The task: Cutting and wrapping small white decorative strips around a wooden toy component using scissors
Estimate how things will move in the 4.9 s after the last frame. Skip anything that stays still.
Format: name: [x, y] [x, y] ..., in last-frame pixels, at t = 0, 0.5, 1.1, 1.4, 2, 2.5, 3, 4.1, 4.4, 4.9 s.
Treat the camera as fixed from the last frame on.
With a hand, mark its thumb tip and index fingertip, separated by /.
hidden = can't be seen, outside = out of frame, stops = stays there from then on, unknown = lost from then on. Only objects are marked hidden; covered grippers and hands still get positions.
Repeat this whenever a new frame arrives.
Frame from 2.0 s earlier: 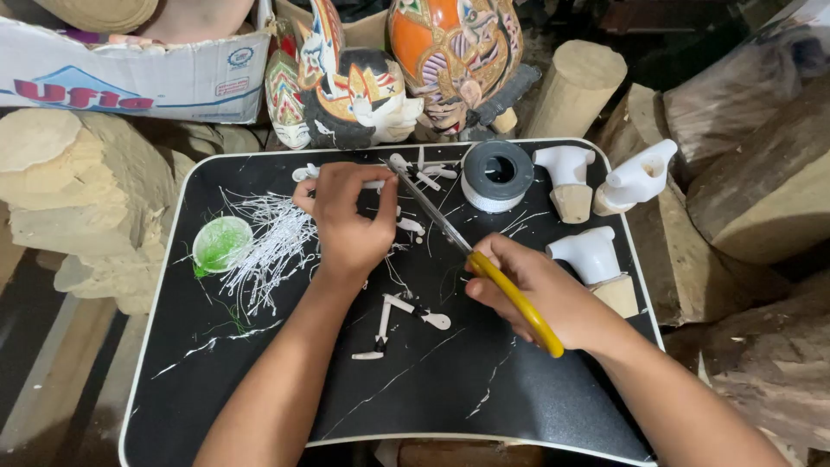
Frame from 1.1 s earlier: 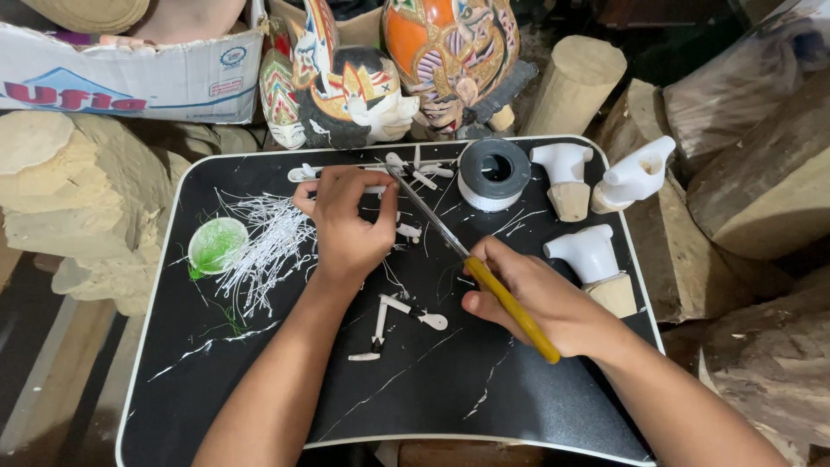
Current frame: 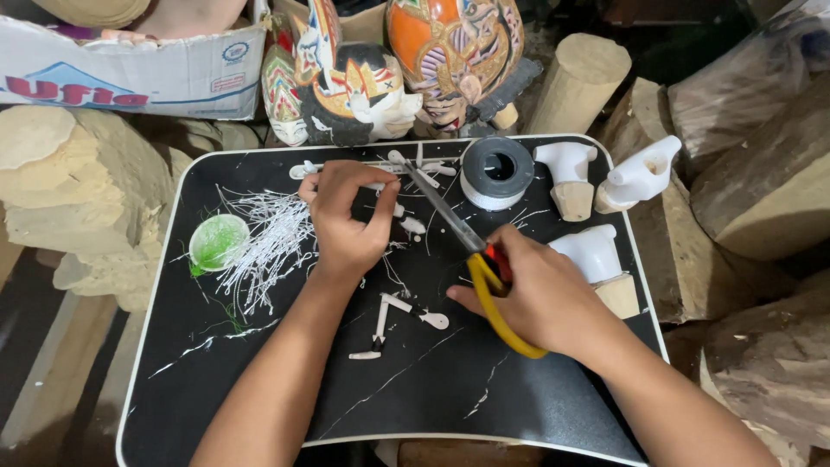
scissors with yellow and red handles: [480, 250] [459, 262] stops
white jointed puppet arm: [399, 214] [420, 221] [434, 235] [451, 239] [455, 240] [450, 239] stops
left hand: [398, 179]/[394, 182] [446, 221]/[424, 200] [458, 240]/[439, 208] [474, 249]/[457, 220] [467, 247]/[452, 218] [464, 248]/[435, 207] [467, 254]/[440, 214] [466, 253]/[445, 214] [462, 251]/[453, 221] [459, 249]/[449, 220]
right hand: [458, 302]/[491, 256] [468, 311]/[473, 247] [469, 237]/[472, 207] [466, 240]/[463, 219] [471, 238]/[465, 225] [476, 236]/[469, 213] [472, 245]/[460, 230] [476, 244]/[472, 245] [480, 241]/[476, 241] [471, 250]/[465, 235]

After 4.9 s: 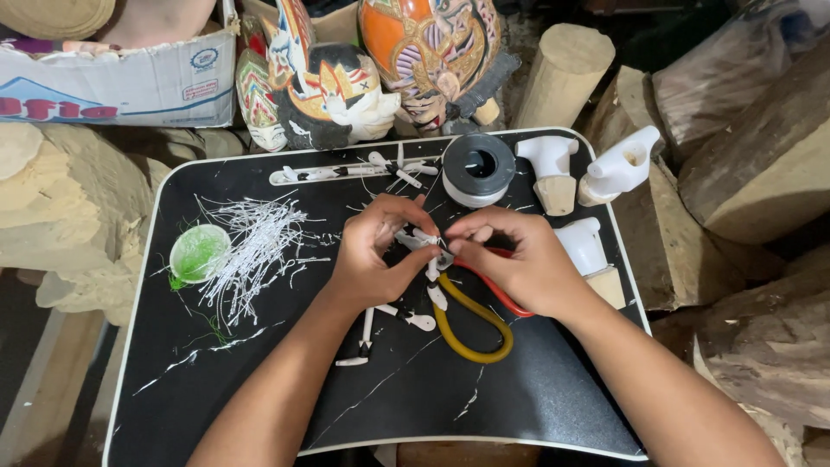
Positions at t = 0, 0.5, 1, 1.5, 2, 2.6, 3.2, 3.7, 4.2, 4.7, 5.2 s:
white jointed puppet arm: [429, 244] [421, 236] [433, 226] [436, 227] [441, 224] stops
left hand: [442, 249]/[430, 220] [425, 225]/[410, 197] [421, 221]/[418, 197] [432, 222]/[434, 209] [444, 224]/[434, 210] [428, 211]/[428, 201] [438, 222]/[439, 213] [438, 223]/[443, 218] [433, 220]/[438, 214] [432, 219]/[428, 223] [442, 232]/[438, 210]
right hand: [454, 250]/[447, 234] [447, 250]/[445, 223] [448, 234]/[444, 216] [447, 232]/[446, 223] [449, 227]/[450, 219] [446, 225]/[447, 216] [445, 227]/[446, 218] [447, 224]/[447, 219] [450, 220]/[452, 217] stops

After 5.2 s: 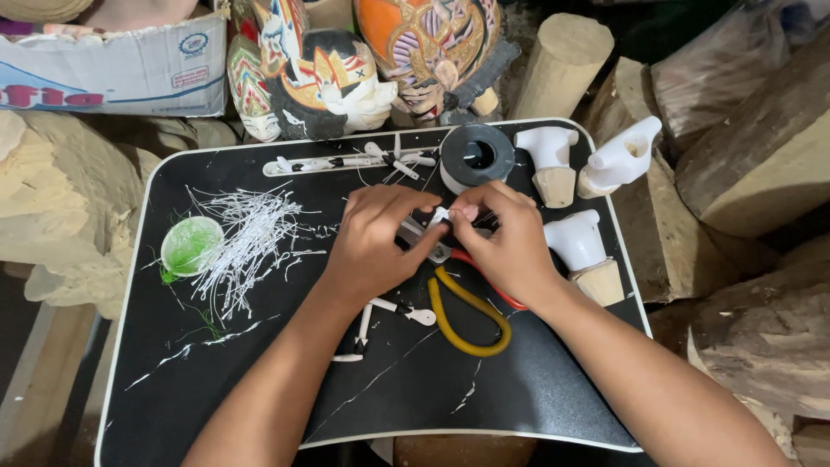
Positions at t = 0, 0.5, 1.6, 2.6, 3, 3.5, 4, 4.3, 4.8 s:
white jointed puppet arm: [441, 214] [441, 214] [438, 212] [443, 203] [449, 197] [448, 191] [437, 199] [438, 202] [431, 206]
left hand: [441, 223]/[437, 201] [431, 214]/[434, 210] [429, 213]/[429, 210] [430, 223]/[440, 199] [453, 263]/[434, 179] [439, 224]/[435, 178] [420, 195]/[431, 188] [422, 200]/[429, 189] [427, 209]/[395, 154]
right hand: [452, 214]/[455, 212] [450, 219]/[454, 217] [448, 225]/[456, 203] [454, 210]/[459, 189] [459, 206]/[467, 191] [461, 203]/[469, 179] [449, 212]/[451, 196] [447, 214]/[449, 204] [444, 218]/[445, 213]

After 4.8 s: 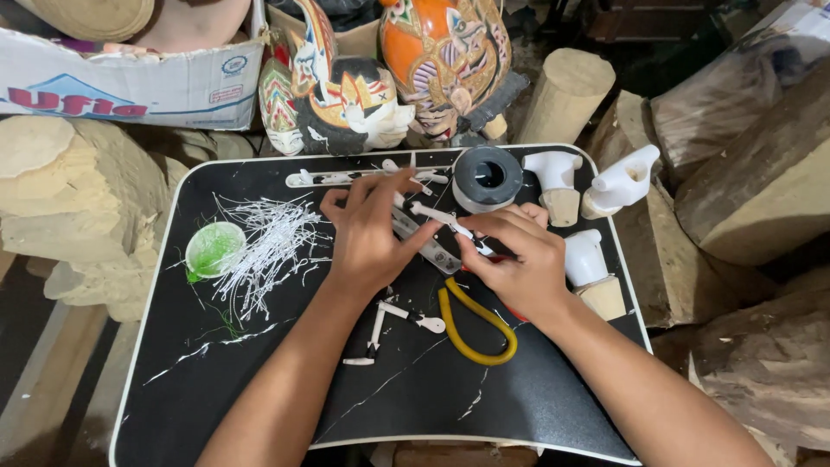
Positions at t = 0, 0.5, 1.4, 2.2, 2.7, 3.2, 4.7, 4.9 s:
white jointed puppet arm: [445, 219] [446, 219] [451, 222] [449, 238] stops
white puppet torso with wooden base: [589, 266] [589, 266] [589, 266] [589, 266] [589, 266] [563, 254] [456, 250] [445, 241]
left hand: [441, 222]/[414, 171] [436, 220]/[394, 159] [383, 201]/[415, 187] [368, 202]/[389, 201] [370, 198]/[388, 205] [374, 201]/[390, 205] [446, 243]/[437, 211] [440, 241]/[432, 206]
right hand: [457, 230]/[459, 226] [461, 228]/[457, 229] [464, 233]/[462, 225] [466, 233]/[464, 229] [496, 251]/[489, 233] [562, 283]/[542, 241] [435, 252]/[451, 212] [453, 252]/[458, 222]

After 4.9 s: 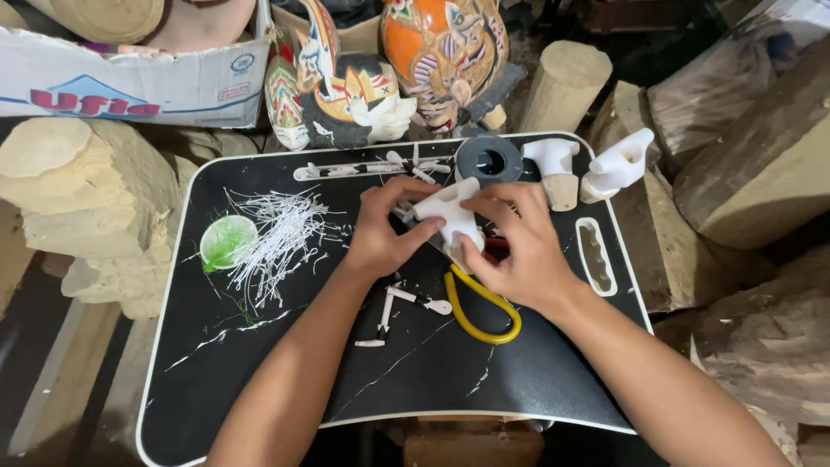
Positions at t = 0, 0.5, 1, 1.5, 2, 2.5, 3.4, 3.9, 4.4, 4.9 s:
white jointed puppet arm: [390, 293] [390, 293] [407, 290] [469, 260] [476, 260] [474, 252] [463, 258] [467, 256] [464, 260] [469, 263]
white puppet torso with wooden base: [454, 218] [453, 213] [438, 209] [437, 207] [439, 207] [442, 205] [465, 199] [436, 211] [429, 239] [406, 248]
left hand: [447, 224]/[438, 190] [436, 211]/[439, 178] [422, 206]/[426, 173] [415, 203]/[423, 168] [416, 202]/[426, 167] [424, 200]/[430, 163] [451, 207]/[446, 171] [421, 197]/[421, 168] [451, 218]/[448, 197] [431, 213]/[433, 207]
right hand: [460, 232]/[464, 203] [434, 313]/[448, 286] [449, 284]/[461, 273] [491, 225]/[488, 201] [490, 218]/[481, 186] [490, 217]/[483, 181] [460, 236]/[466, 197] [471, 232]/[472, 195] [471, 230]/[465, 198] [468, 228]/[461, 199]

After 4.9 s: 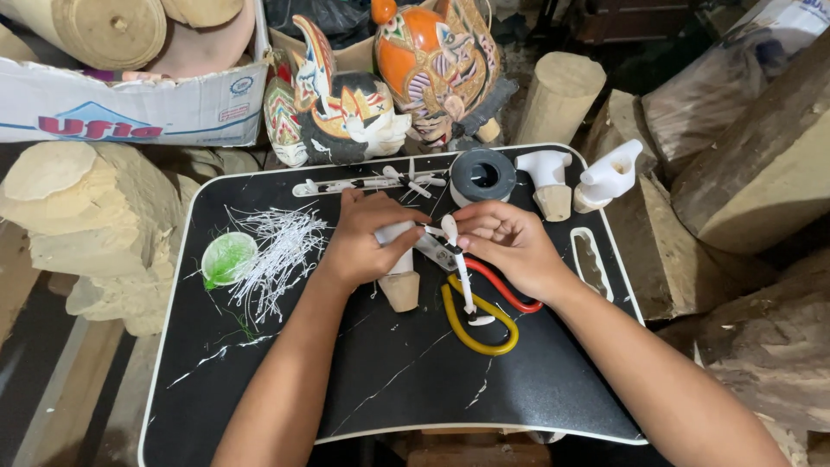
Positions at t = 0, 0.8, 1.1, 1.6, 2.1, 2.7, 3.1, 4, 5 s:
white jointed puppet arm: [464, 276] [459, 281] [461, 282] [440, 248] [441, 252] [442, 254] [441, 256] [459, 281] [455, 280]
left hand: [425, 229]/[427, 223] [443, 250]/[438, 221] [441, 244]/[436, 227] [437, 242]/[432, 228] [437, 242]/[432, 228] [436, 240]/[434, 227] [437, 244]/[434, 230] [432, 239]/[433, 223] [431, 238]/[446, 220]
right hand: [462, 242]/[454, 214] [455, 250]/[450, 211] [450, 253]/[446, 215] [437, 308]/[444, 303] [433, 316]/[444, 321] [439, 320]/[446, 323] [440, 318]/[433, 319] [477, 231]/[474, 226] [461, 230]/[453, 220]

